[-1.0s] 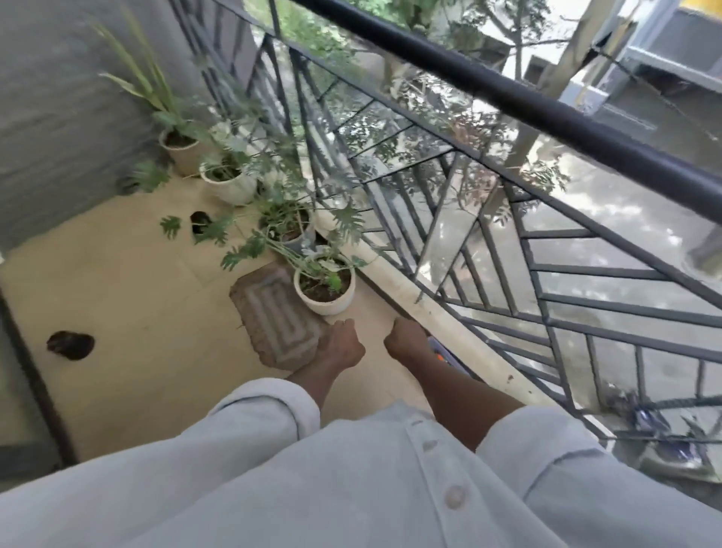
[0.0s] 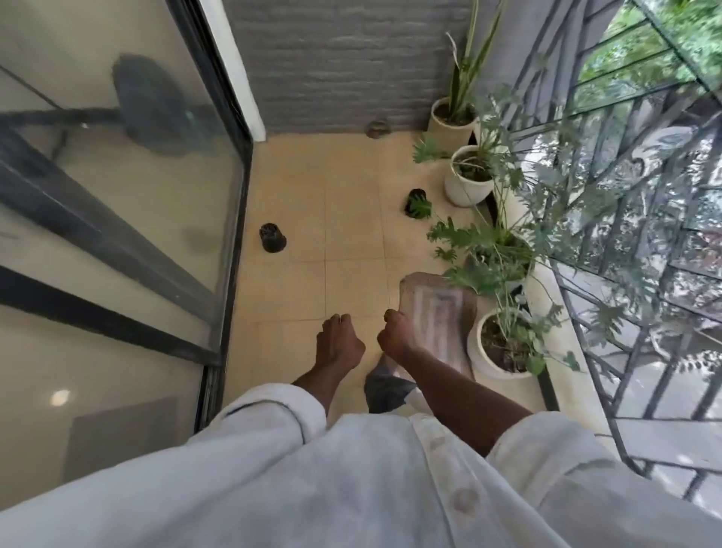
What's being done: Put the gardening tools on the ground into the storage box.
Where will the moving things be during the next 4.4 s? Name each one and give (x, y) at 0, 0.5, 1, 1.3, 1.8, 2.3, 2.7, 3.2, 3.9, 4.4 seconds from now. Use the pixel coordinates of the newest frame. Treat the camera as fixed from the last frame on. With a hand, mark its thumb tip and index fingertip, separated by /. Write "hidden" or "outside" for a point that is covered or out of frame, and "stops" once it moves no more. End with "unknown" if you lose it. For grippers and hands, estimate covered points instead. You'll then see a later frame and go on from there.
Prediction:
small black plastic pot: (272, 237) (272, 237) (272, 237) (272, 237) (273, 236) (289, 244) (333, 192) (378, 200) (368, 164) (341, 124)
small black plastic pot: (417, 203) (417, 203) (417, 203) (417, 203) (417, 203) (417, 203) (417, 203) (417, 203) (401, 175) (376, 140)
left hand: (351, 341)/(348, 327) (323, 217)/(316, 207) (274, 163)/(263, 163) (266, 172)/(260, 172) (282, 226)/(268, 222) (296, 230)/(283, 220) (337, 191)/(329, 191) (371, 192)/(372, 194) (358, 157)/(356, 150) (323, 112)/(321, 103)
right hand: (389, 337)/(387, 334) (357, 210)/(356, 210) (302, 154)/(305, 156) (296, 161)/(297, 162) (306, 211)/(305, 211) (320, 214)/(319, 215) (356, 189)/(357, 188) (412, 192)/(410, 203) (398, 165)/(394, 171) (361, 124)/(388, 115)

